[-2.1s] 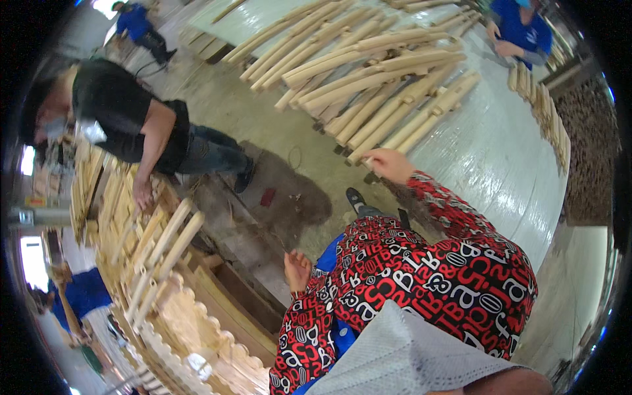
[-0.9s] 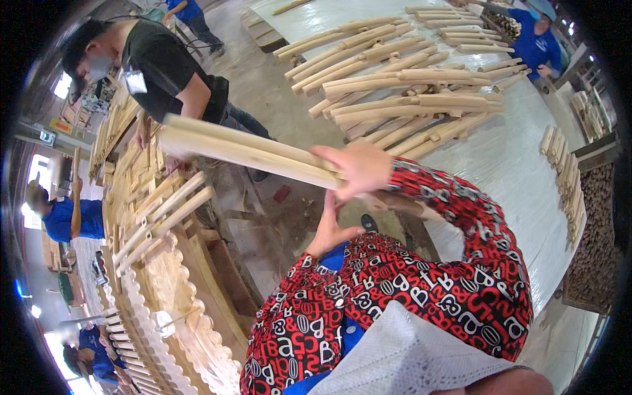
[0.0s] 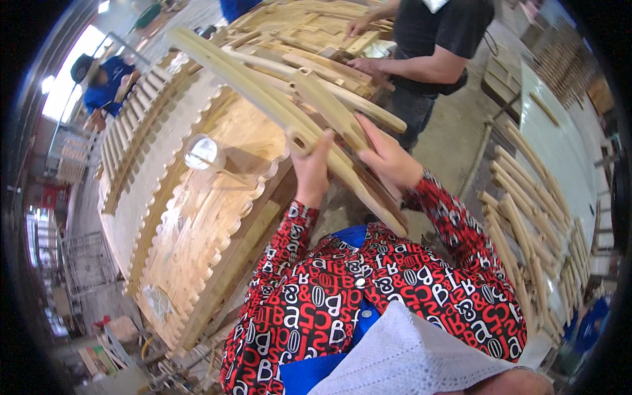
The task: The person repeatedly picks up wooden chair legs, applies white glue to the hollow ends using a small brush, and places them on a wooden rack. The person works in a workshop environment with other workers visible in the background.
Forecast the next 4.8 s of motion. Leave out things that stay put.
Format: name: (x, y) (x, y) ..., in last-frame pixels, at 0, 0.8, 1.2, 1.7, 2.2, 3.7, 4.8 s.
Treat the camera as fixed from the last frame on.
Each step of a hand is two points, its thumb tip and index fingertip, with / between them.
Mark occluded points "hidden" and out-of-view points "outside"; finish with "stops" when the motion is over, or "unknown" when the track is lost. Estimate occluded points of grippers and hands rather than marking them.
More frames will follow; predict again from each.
curved wooden chair leg: (301, 133) (254, 142) (252, 144) (251, 155) (253, 156) (269, 168) (269, 168)
curved wooden chair leg: (334, 117) (271, 140) (275, 140) (270, 145) (269, 143) (281, 161) (281, 161)
thin wooden glue brush: (227, 173) (227, 173) (227, 173) (227, 173) (227, 173) (227, 173) (182, 215)
left hand: (324, 133)/(313, 123) (255, 124)/(255, 123) (248, 121)/(234, 128) (251, 142)/(238, 138) (250, 145)/(239, 149) (285, 221)/(281, 209) (268, 230)/(266, 233)
right hand: (357, 150)/(354, 115) (302, 174)/(297, 178) (307, 183)/(306, 168) (304, 188)/(300, 168) (304, 186)/(304, 159) (440, 226)/(444, 220) (229, 183)/(226, 182)

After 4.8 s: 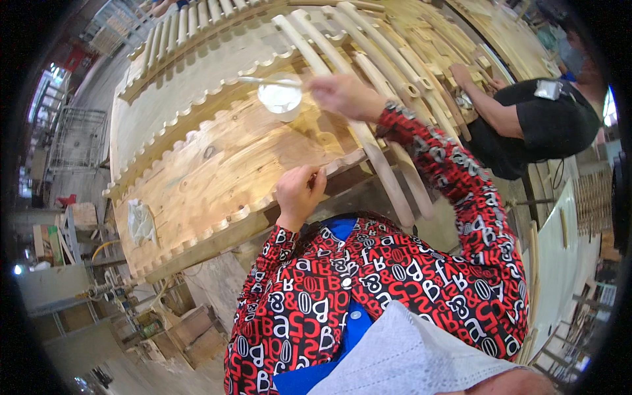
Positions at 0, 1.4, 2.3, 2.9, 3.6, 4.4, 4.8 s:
thin wooden glue brush: (276, 83) (308, 81) (317, 78) (370, 80) (426, 106) (423, 115) (424, 105)
left hand: (324, 169)/(318, 172) (331, 166)/(327, 170) (332, 164)/(328, 169) (317, 163)/(315, 165) (296, 167)/(294, 169) stops
right hand: (317, 96)/(310, 94) (336, 64)/(335, 63) (339, 80)/(341, 85) (397, 86)/(395, 90) (444, 112)/(444, 108) (439, 117)/(439, 113) (444, 96)/(444, 98)

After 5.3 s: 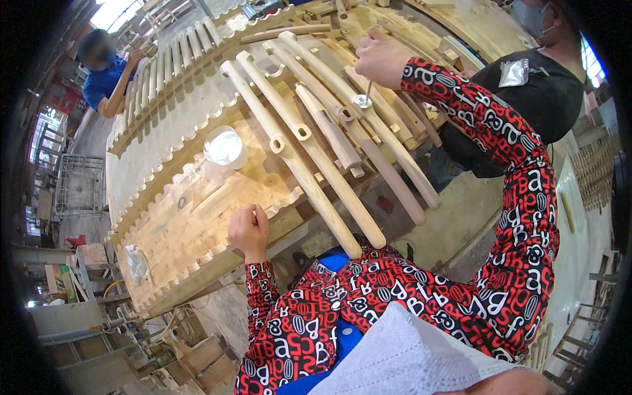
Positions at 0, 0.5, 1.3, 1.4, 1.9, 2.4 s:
thin wooden glue brush: (369, 88) (358, 84) (239, 124) (241, 121) (239, 127) (367, 99)
right hand: (373, 71)/(375, 74) (383, 84)/(384, 83) (260, 114)/(260, 109) (263, 117)/(265, 113) (259, 124)/(271, 128) (390, 101)/(391, 108)

